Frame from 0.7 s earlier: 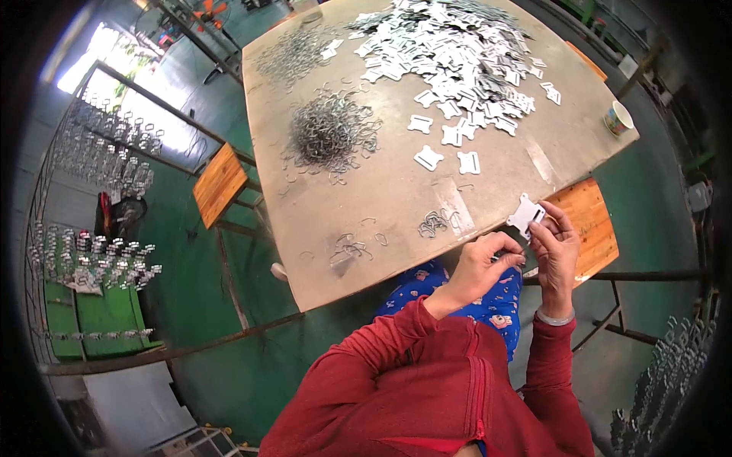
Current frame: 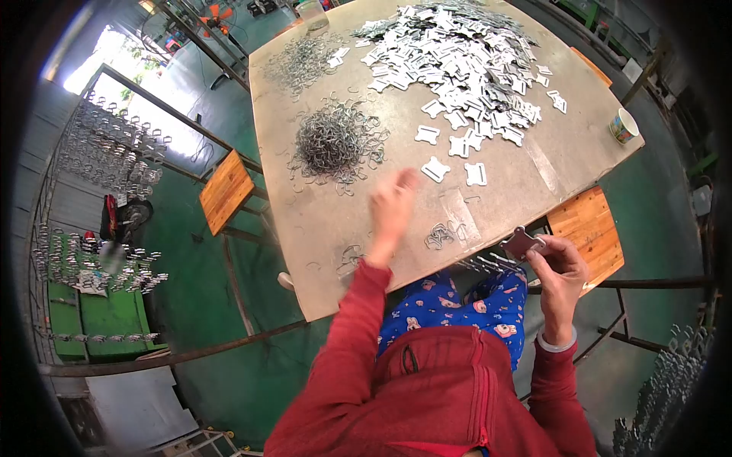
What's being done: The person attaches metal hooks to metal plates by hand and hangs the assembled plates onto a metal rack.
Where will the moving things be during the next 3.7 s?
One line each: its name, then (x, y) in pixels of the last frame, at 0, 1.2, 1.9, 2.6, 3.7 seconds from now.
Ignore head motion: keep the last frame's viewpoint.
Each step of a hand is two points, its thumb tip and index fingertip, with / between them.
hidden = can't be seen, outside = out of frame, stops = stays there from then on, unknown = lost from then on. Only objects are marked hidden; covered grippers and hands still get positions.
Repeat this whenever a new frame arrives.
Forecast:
flat metal plate: (520, 243) (544, 252) (669, 392) hidden hidden
chain of hooked metal plates: (488, 264) (529, 275) (636, 423) hidden hidden
small metal hook: hidden (546, 240) (681, 377) hidden hidden
left hand: (416, 179)/(411, 174) (545, 236)/(543, 233) (667, 397)/(675, 382) (551, 279)/(554, 271) (521, 260)/(521, 253)
right hand: (531, 254)/(538, 238) (549, 262)/(555, 253) (663, 387)/(678, 386) unknown

